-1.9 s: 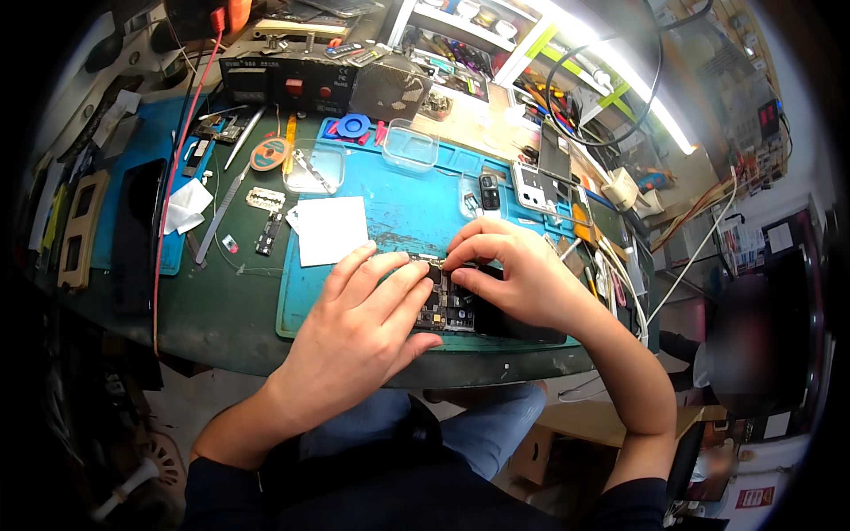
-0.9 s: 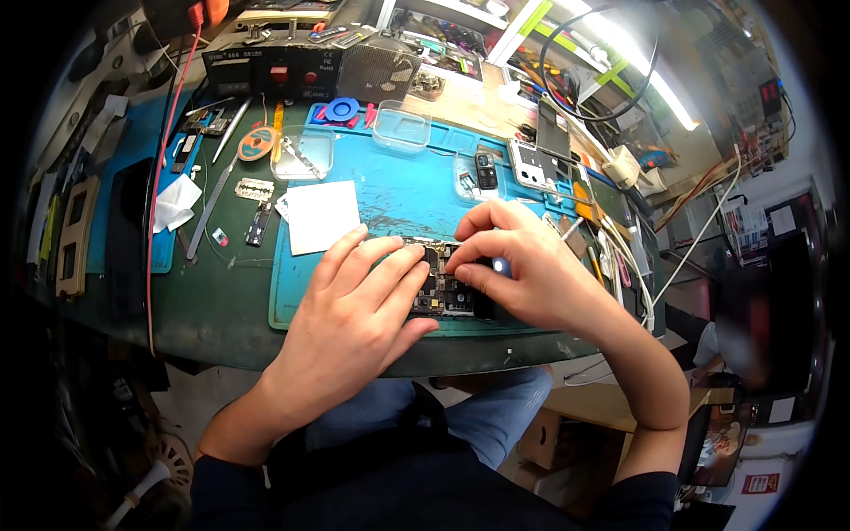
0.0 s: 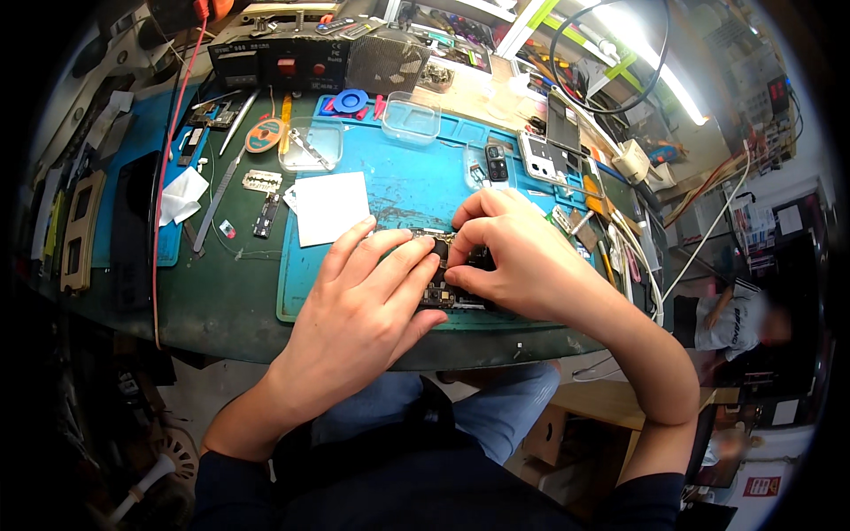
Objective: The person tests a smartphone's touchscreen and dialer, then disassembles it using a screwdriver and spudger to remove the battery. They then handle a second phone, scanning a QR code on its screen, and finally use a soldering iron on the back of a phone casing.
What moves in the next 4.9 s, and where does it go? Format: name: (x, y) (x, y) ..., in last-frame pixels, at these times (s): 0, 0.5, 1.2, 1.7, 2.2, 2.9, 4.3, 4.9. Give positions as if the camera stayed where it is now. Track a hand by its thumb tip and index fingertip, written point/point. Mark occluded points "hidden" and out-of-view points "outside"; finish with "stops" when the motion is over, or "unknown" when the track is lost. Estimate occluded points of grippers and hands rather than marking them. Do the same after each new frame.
opened black smartphone: (461, 272) (461, 272) (461, 272) (461, 272) (470, 250) (440, 190) (432, 189) (432, 188)
black phone battery: hidden hidden (497, 275) (497, 275) (507, 264) (467, 213) (454, 217) (455, 217)
phone display panel with metallic back: (563, 126) (563, 126) (563, 126) (569, 178) (587, 182) stops
left hand: (428, 318)/(430, 261) (427, 315)/(431, 259) (426, 313)/(429, 237) (418, 318)/(426, 227) (413, 283)/(490, 192) (471, 200)/(472, 175) (460, 213)/(455, 188) (462, 210)/(457, 187)
right hand: (460, 275)/(465, 264) (453, 275)/(465, 262) (596, 278)/(579, 227) (586, 154)/(588, 154) (516, 236)/(499, 208) (499, 181)/(512, 165) stops

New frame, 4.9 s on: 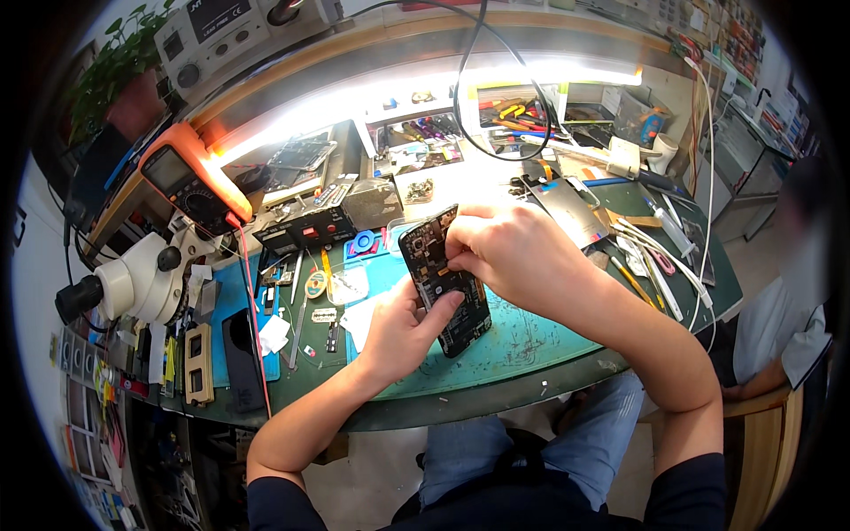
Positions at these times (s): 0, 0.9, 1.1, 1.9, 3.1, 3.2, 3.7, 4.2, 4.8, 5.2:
opened black smartphone: (445, 281) (441, 273) (442, 272) (423, 258) (440, 292) (445, 298) (460, 299) (460, 296) stops
black phone battery: (453, 301) (449, 288) (451, 286) (434, 271) (444, 307) (449, 313) (463, 317) (464, 315) stops
thin metal spudger: hidden hidden hidden hidden hidden hidden hidden (639, 262) (600, 299) (574, 324)
left hand: (455, 295)/(451, 278) (417, 255)/(449, 247) (430, 269)/(443, 245) (353, 237)/(435, 221) (426, 281)/(459, 265) (429, 284)/(466, 272) (432, 279)/(479, 278) (421, 269)/(484, 273) (424, 271)/(479, 265) (459, 302)/(483, 276)
right hand: (460, 264)/(469, 254) (483, 258)/(473, 255) (473, 275)/(474, 265) (472, 260)/(460, 244) (520, 313)/(523, 305) (596, 290)/(600, 283) (621, 248)/(628, 246) (653, 275)/(654, 271) (560, 313)/(559, 306) (518, 303)/(516, 292)

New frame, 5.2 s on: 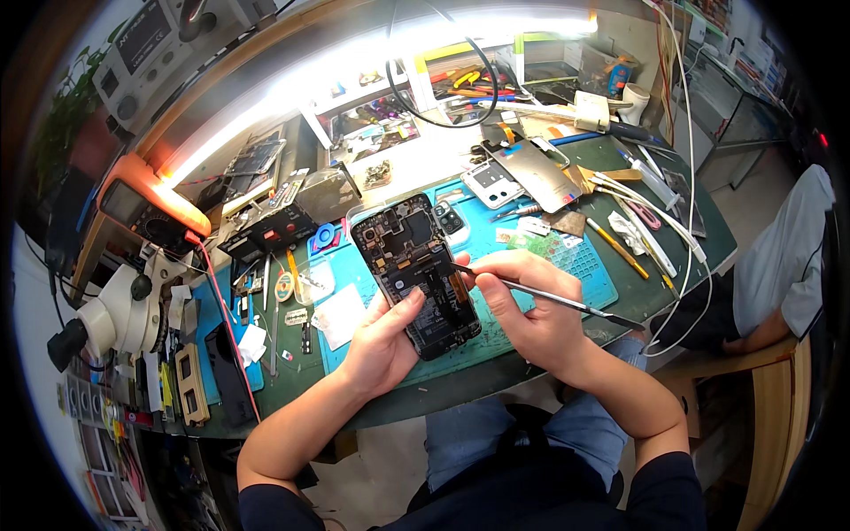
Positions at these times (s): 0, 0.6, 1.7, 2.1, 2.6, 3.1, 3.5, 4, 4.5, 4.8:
opened black smartphone: (417, 276) (417, 274) (416, 277) (417, 278) (395, 303) (387, 322) (383, 322) (376, 328) (386, 308) (415, 280)
black phone battery: (428, 293) (428, 292) (428, 296) (426, 298) (411, 318) (406, 335) (404, 332) (403, 328) (401, 323) (423, 303)
thin metal spudger: (549, 296) (546, 282) (548, 243) (557, 253) (556, 358) (524, 419) (516, 430) (527, 409) (542, 368) (568, 303)
left hand: (420, 287)/(446, 255) (422, 296)/(437, 259) (416, 300)/(443, 263) (418, 304)/(426, 259) (442, 338)/(321, 252) (447, 351)/(313, 291) (444, 357)/(315, 291) (434, 361)/(309, 293) (428, 346)/(311, 281) (433, 314)/(416, 278)
right hand: (483, 280)/(479, 269) (476, 273)/(472, 261) (489, 261)/(475, 262) (485, 272)/(475, 270) (467, 341)/(468, 329) (456, 376)/(455, 360) (451, 384)/(451, 369) (448, 386)/(443, 372) (460, 351)/(450, 334) (503, 285)/(485, 278)

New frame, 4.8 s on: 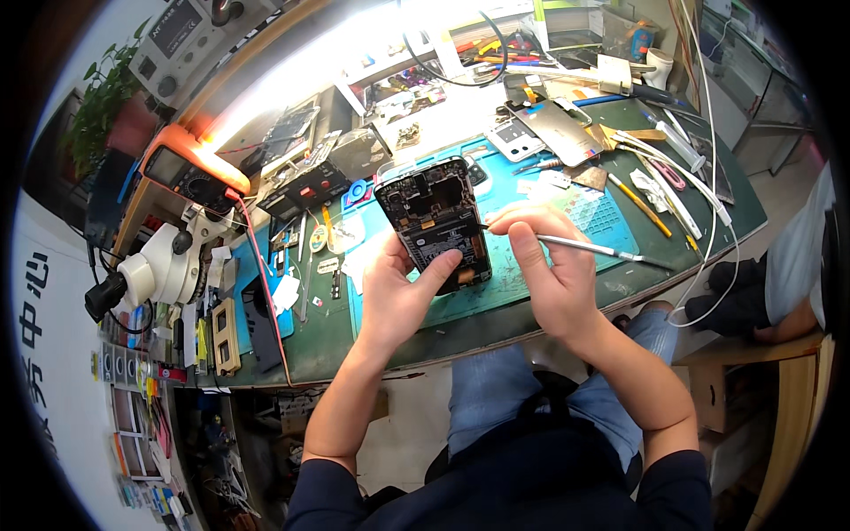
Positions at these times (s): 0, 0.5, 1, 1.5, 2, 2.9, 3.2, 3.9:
opened black smartphone: (436, 226) (452, 250) (453, 260) (460, 272) (460, 274) (457, 274) (455, 278) (465, 289)
black phone battery: (444, 248) (450, 267) (451, 276) (456, 287) (456, 287) (450, 289) (447, 293) (456, 302)
thin metal spudger: (579, 246) (531, 269) (492, 288) (484, 289) (487, 308) (498, 329) (498, 335) (520, 351)
left hand: (452, 258)/(438, 224) (457, 262)/(451, 225) (463, 268)/(456, 231) (468, 279)/(465, 246) (468, 281)/(468, 250) (462, 274)/(465, 245) (454, 273)/(463, 247) (457, 288)/(476, 263)
right hand: (514, 224)/(498, 218) (509, 251)/(493, 239) (501, 273)/(490, 262) (502, 282)/(494, 273) (501, 279)/(500, 270) (503, 291)/(474, 280) (492, 301)/(466, 290) (499, 300)/(474, 292)

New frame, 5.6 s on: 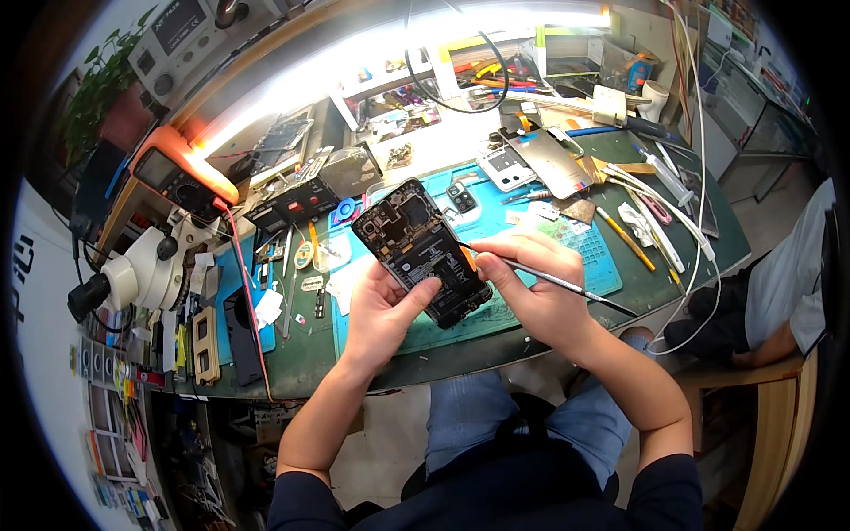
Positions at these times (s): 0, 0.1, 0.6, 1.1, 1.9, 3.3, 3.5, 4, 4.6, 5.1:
opened black smartphone: (422, 254) (422, 255) (421, 253) (422, 259) (418, 279) (425, 252) (429, 252) (432, 247) (442, 247) (434, 245)
black phone battery: (433, 269) (433, 271) (432, 269) (434, 277) (428, 290) (424, 279) (421, 275) (440, 285) (461, 293) (460, 304)
thin metal spudger: (547, 277) (544, 280) (541, 274) (560, 267) (544, 312) (547, 278) (547, 278) (547, 278) hidden hidden
left hand: (433, 285)/(423, 248) (434, 285)/(423, 247) (439, 289)/(421, 247) (432, 286)/(356, 226) (440, 299)/(372, 230) (423, 287)/(389, 220) (426, 287)/(389, 219) (437, 277)/(397, 217) (388, 224)/(465, 224) (386, 230)/(463, 224)
right hand: (479, 264)/(478, 247) (478, 264)/(477, 247) (471, 258)/(469, 246) (481, 270)/(471, 257) (454, 304)/(453, 285) (495, 307)/(483, 313) (489, 266)/(471, 241) (437, 310)/(435, 267) (443, 284)/(446, 263) (432, 273)/(455, 267)

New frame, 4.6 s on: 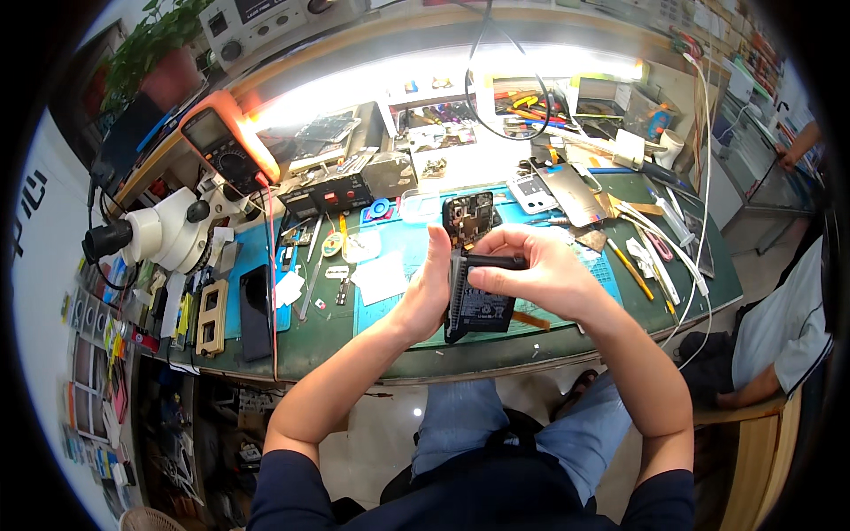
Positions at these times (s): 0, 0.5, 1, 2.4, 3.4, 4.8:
opened black smartphone: (473, 252) (468, 249) (456, 245) (429, 243) (463, 240) (449, 242)
black phone battery: (486, 295) (484, 304) (486, 305) (490, 307) (491, 311) (514, 316)
left hand: (432, 223)/(493, 237) (432, 227)/(493, 235) (417, 234)/(482, 228) (383, 265)/(450, 216) (432, 259)/(477, 226) (412, 234)/(472, 230)
right hand: (473, 284)/(475, 267) (464, 273)/(482, 272) (475, 266)/(486, 276) (486, 270)/(490, 277) (480, 274)/(491, 276) (507, 276)/(513, 283)

